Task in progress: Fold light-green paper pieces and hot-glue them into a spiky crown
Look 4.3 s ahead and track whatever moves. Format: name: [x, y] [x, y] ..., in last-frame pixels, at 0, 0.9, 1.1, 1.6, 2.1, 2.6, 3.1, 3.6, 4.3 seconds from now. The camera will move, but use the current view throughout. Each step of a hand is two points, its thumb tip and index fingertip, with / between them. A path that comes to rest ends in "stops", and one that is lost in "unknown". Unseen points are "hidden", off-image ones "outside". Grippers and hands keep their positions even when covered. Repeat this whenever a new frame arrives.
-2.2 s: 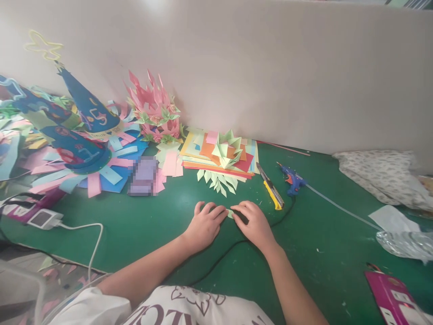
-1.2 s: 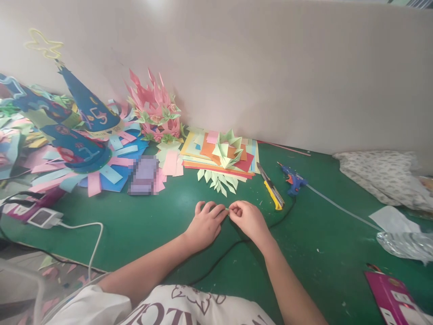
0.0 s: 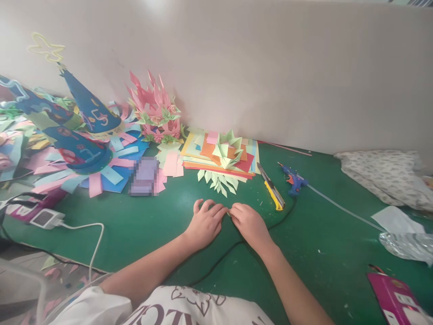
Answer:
left hand: [220, 218]/[228, 211] [221, 218]/[226, 211] [220, 217]/[225, 210] [220, 217]/[225, 213] [219, 216]/[226, 213] [227, 213]/[221, 217] [225, 210]/[225, 214] [225, 210]/[224, 211] [226, 208]/[223, 209]
right hand: [234, 212]/[231, 218] [235, 216]/[228, 214] [232, 218]/[228, 212] [235, 215]/[227, 208] [233, 213]/[227, 210] [232, 213]/[229, 216] [233, 211]/[231, 213] [234, 211]/[232, 213] [234, 210]/[233, 210]

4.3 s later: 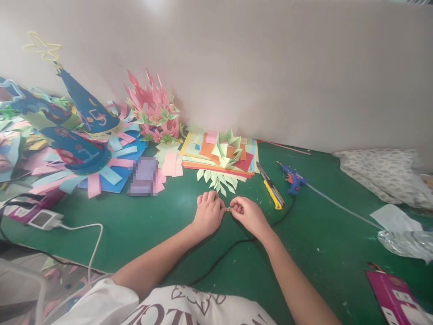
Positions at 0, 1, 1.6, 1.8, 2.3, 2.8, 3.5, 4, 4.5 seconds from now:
small light-green paper leaf: [229, 209] [230, 209] [231, 208] [231, 206] [230, 207] [226, 201] [215, 191] [218, 206] [219, 205]
light-green spiky paper crown: [228, 149] [228, 149] [228, 149] [228, 149] [228, 149] [228, 149] [228, 151] [203, 198] [203, 198]
left hand: [226, 207]/[222, 208] [225, 214]/[226, 215] [229, 209]/[226, 210] [229, 206]/[229, 209] [230, 206]/[230, 210] [222, 202]/[223, 206] [213, 192]/[215, 194] [214, 205]/[217, 207] [216, 207]/[219, 206]
right hand: [233, 209]/[232, 209] [235, 207]/[229, 205] [234, 205]/[229, 208] [235, 203]/[230, 205] [232, 204]/[232, 209] [228, 194]/[227, 183] [227, 173]/[226, 168] [240, 205]/[235, 194] [286, 182]/[289, 187]

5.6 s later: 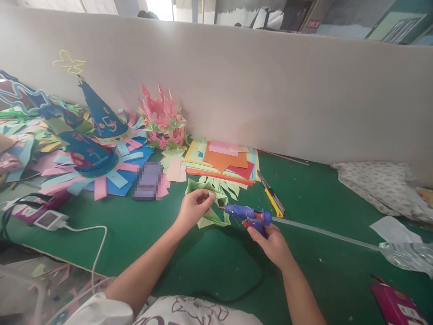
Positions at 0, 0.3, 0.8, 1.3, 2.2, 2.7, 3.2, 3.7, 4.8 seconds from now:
blue hot glue gun: [250, 217] [253, 219] [254, 220] [255, 221] [256, 222] [260, 224] [261, 224] [260, 223] [273, 211]
left hand: [216, 196]/[214, 199] [218, 198]/[215, 203] [220, 199]/[216, 204] [220, 199]/[217, 204] [220, 198]/[216, 202] [221, 199]/[217, 203] [222, 199]/[217, 204] [224, 201]/[220, 206] [222, 199]/[219, 201]
right hand: [247, 226]/[243, 224] [250, 228]/[246, 225] [251, 229]/[247, 226] [252, 231]/[248, 229] [253, 231]/[249, 228] [256, 234]/[252, 231] [257, 234]/[252, 233] [256, 232]/[252, 233] [263, 220]/[270, 217]

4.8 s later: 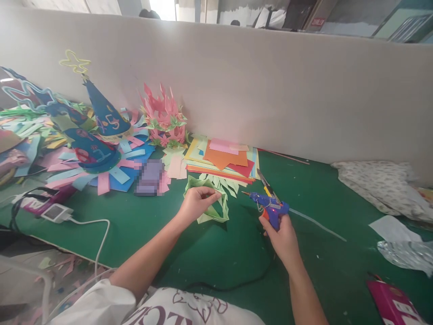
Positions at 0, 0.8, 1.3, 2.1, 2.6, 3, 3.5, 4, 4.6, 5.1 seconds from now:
small light-green paper leaf: [221, 199] [224, 206] [226, 212] [235, 204] [235, 197] [233, 187] [225, 195] [224, 198] stops
light-green spiky paper crown: [206, 199] [206, 199] [206, 199] [217, 186] [215, 187] [213, 187] [210, 185] stops
blue hot glue gun: [271, 207] [262, 206] stops
left hand: [221, 195]/[218, 198] [221, 207]/[221, 201] [209, 209]/[212, 222] [215, 207]/[212, 205] [222, 208]/[221, 202] [222, 205]/[224, 204] stops
right hand: [261, 216]/[268, 214] [225, 207]/[221, 205] [228, 207]/[226, 209] [235, 197]/[234, 201] [237, 189]/[236, 192] [236, 184]/[236, 185] [227, 193]/[227, 195] [227, 196]/[228, 199] stops

